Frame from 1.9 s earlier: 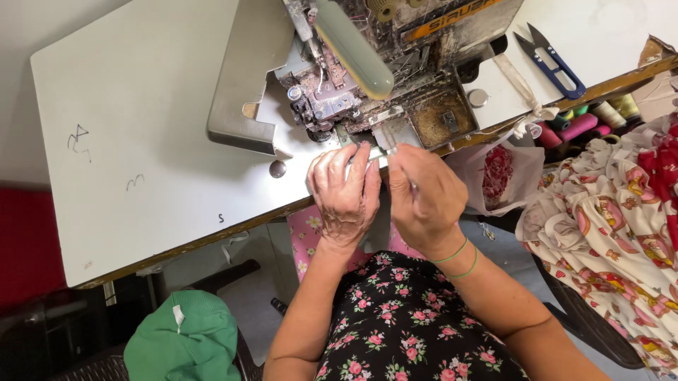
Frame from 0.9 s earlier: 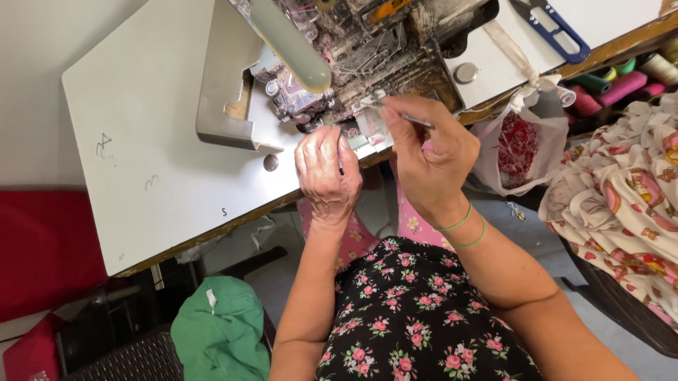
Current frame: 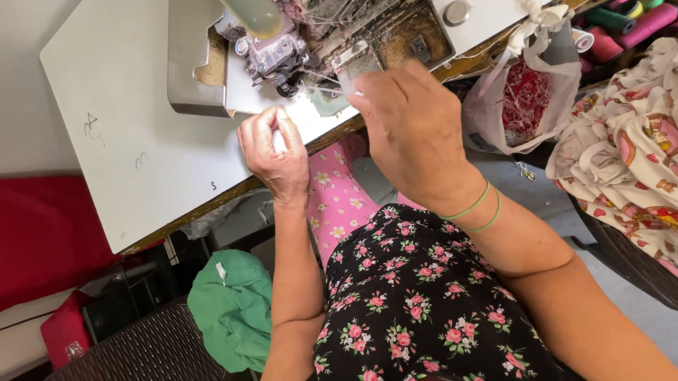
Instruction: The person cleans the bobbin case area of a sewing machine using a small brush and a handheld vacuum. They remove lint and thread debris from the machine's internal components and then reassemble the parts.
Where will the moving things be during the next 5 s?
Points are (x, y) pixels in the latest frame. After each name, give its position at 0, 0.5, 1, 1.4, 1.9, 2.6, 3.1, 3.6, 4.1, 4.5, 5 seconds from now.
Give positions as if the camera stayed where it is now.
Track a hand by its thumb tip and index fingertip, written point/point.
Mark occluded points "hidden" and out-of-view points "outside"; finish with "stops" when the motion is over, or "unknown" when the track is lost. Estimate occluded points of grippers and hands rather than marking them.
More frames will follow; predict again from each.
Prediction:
metal tweezers: (339, 88) (312, 83) (305, 89) (307, 87) (302, 88) (306, 90) (324, 106) (318, 97) (334, 87) (331, 83) (322, 72)
left hand: (275, 113)/(281, 112) (275, 115)/(279, 111) (271, 116)/(276, 112) (272, 115)/(278, 112) (274, 114)/(277, 108) (277, 112)/(279, 104) (287, 89)/(283, 100) (309, 106)/(307, 100) (308, 109)/(307, 99) (313, 107)/(314, 100) (307, 109)/(308, 102)
right hand: (354, 86)/(365, 99) (335, 113)/(317, 85) (319, 94)/(330, 110) (322, 94)/(329, 102) (318, 93)/(324, 103) (314, 95)/(324, 107) (339, 115)/(342, 121) (334, 100)/(337, 109) (348, 88)/(349, 97) (341, 81)/(343, 88) (336, 67)/(338, 80)

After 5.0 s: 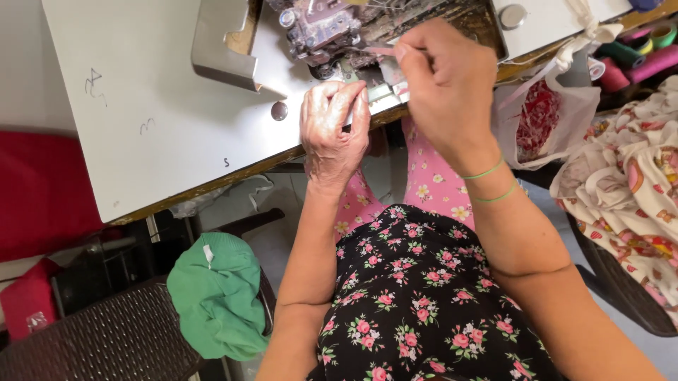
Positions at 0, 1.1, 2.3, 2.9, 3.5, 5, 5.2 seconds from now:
metal tweezers: (390, 52) (368, 42) (379, 97) (389, 110) (425, 116) outside outside
left hand: (359, 91)/(362, 84) (328, 105)/(330, 100) (341, 100)/(324, 78) (368, 100)/(366, 84) (391, 95)/(394, 82) (388, 53)/(393, 38) (388, 52)/(394, 33)
right hand: (406, 49)/(405, 64) (372, 37)/(373, 46) (398, 94)/(394, 104) (403, 119)/(401, 128) (408, 115)/(410, 104) outside outside

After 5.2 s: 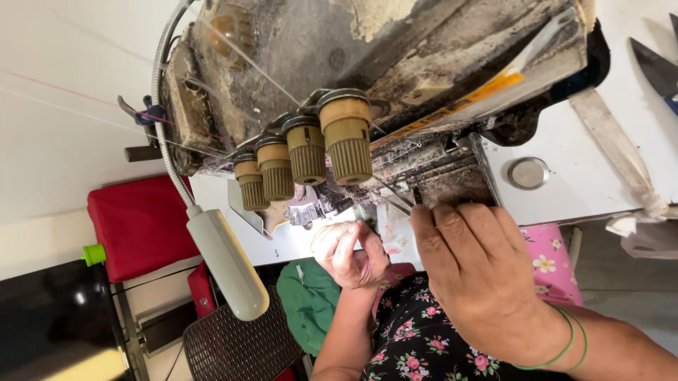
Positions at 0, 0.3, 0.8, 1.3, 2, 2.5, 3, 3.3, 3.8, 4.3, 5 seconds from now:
metal tweezers: (400, 203) (382, 198) (363, 193) (358, 186) (379, 227) (384, 217) (364, 197) (360, 193) (378, 234) (364, 210) (361, 201)
left hand: (362, 228)/(354, 228) (359, 229)/(355, 224) (356, 228)/(355, 226) (356, 229)/(354, 225) (364, 227)/(348, 221) (367, 222)/(364, 217) (357, 232)/(354, 223) (357, 234)/(353, 226) (359, 231)/(333, 224) (362, 232)/(363, 221) (360, 236)/(361, 224)
right hand: (428, 234)/(417, 209) (403, 206)/(400, 199) (381, 214)/(379, 205) (378, 199)/(373, 195) (406, 266)/(398, 239) (414, 236)/(402, 226) (405, 219)/(391, 226) (398, 211)/(386, 223) (418, 256)/(397, 247) (392, 219)/(380, 219) (383, 219)/(372, 205)

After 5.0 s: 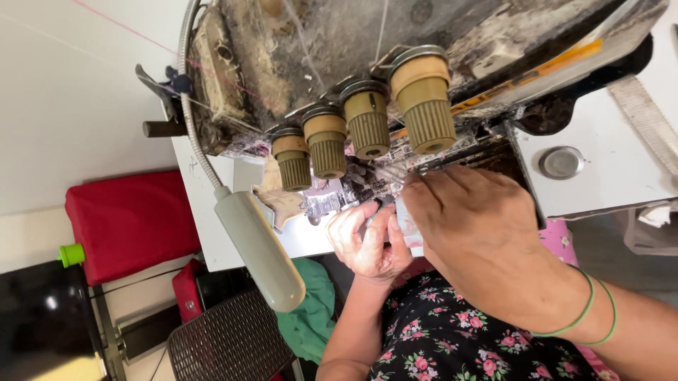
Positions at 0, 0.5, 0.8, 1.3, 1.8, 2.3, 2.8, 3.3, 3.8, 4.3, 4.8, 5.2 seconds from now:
metal tweezers: (399, 180) (395, 178) (398, 198) (418, 258) (429, 286) (361, 336) (362, 342) (389, 329) (430, 291) (373, 257) (393, 226) (437, 200)
hinged metal front cover of the sewing machine: (482, 175) (482, 175) (482, 175) (482, 175) (482, 175) (482, 175) (482, 175) (482, 175) (482, 175) (409, 179) (411, 160) (434, 163)
left hand: (391, 220)/(390, 209) (391, 220)/(392, 209) (388, 226)/(390, 212) (384, 232)/(374, 227) (379, 259)/(372, 245) (287, 305)/(277, 301) (306, 298)/(275, 286) (322, 287)/(311, 281) (326, 298)/(319, 288) (299, 295)/(293, 286) (291, 295)/(290, 286) (292, 311)/(289, 300)
right hand: (423, 199)/(413, 184) (420, 202)/(414, 196) (445, 213)/(433, 232) (440, 283)/(454, 300) (442, 302)/(456, 317) (363, 328)/(389, 374) (368, 362)/(374, 353) (363, 317)/(385, 319) (398, 268)/(414, 282) (314, 216)/(363, 245) (322, 206)/(382, 211) (361, 191)/(419, 200)

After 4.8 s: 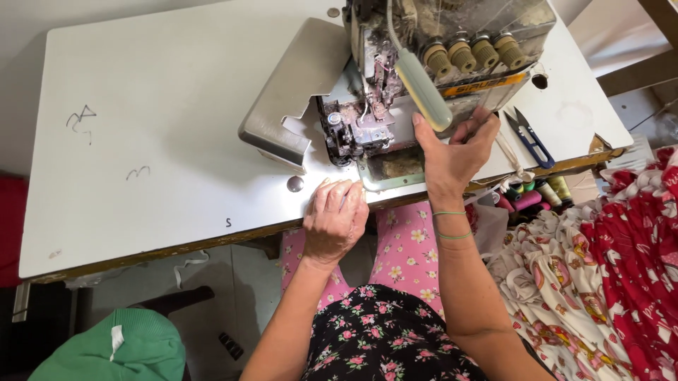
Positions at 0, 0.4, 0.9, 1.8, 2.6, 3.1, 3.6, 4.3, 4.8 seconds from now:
metal tweezers: (494, 106) (504, 104) (510, 118) (492, 117) (476, 119) (537, 144) (411, 186) (405, 163) (422, 159)
left hand: (360, 190)/(360, 182) (366, 199)/(364, 189) (343, 223)/(339, 218) (298, 208)/(284, 193) (247, 188)/(228, 165) (272, 203)/(250, 188) (344, 213)/(340, 201) (326, 204)/(328, 198) (335, 186)/(335, 187)
right hand: (418, 113)/(472, 111) (440, 112)/(483, 113) (426, 130)/(483, 133) (415, 119)/(471, 118) (410, 109)/(455, 109) (504, 158)/(509, 156) (426, 192)/(422, 184) (413, 163)/(418, 173) (432, 156)/(440, 164)

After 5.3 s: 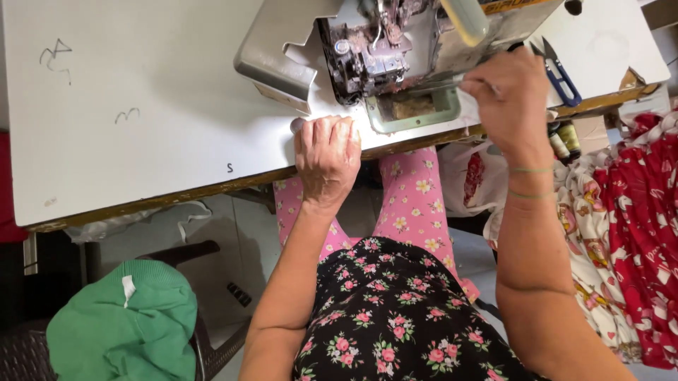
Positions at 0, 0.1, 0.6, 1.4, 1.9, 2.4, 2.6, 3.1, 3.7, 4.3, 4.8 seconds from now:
metal tweezers: (450, 85) (448, 87) (435, 84) (433, 87) (439, 84) (426, 83) (425, 87) (430, 85) (434, 84) (440, 77) (428, 75)
right hand: (461, 75)/(465, 92) (464, 78)/(468, 89) (445, 77)/(451, 90) (456, 80)/(450, 92) (450, 78)/(457, 89) (439, 74)/(444, 93) (440, 81)/(443, 94) (438, 79)/(443, 88) (442, 78)/(452, 93) (449, 62)/(469, 81) (431, 59)/(449, 65)

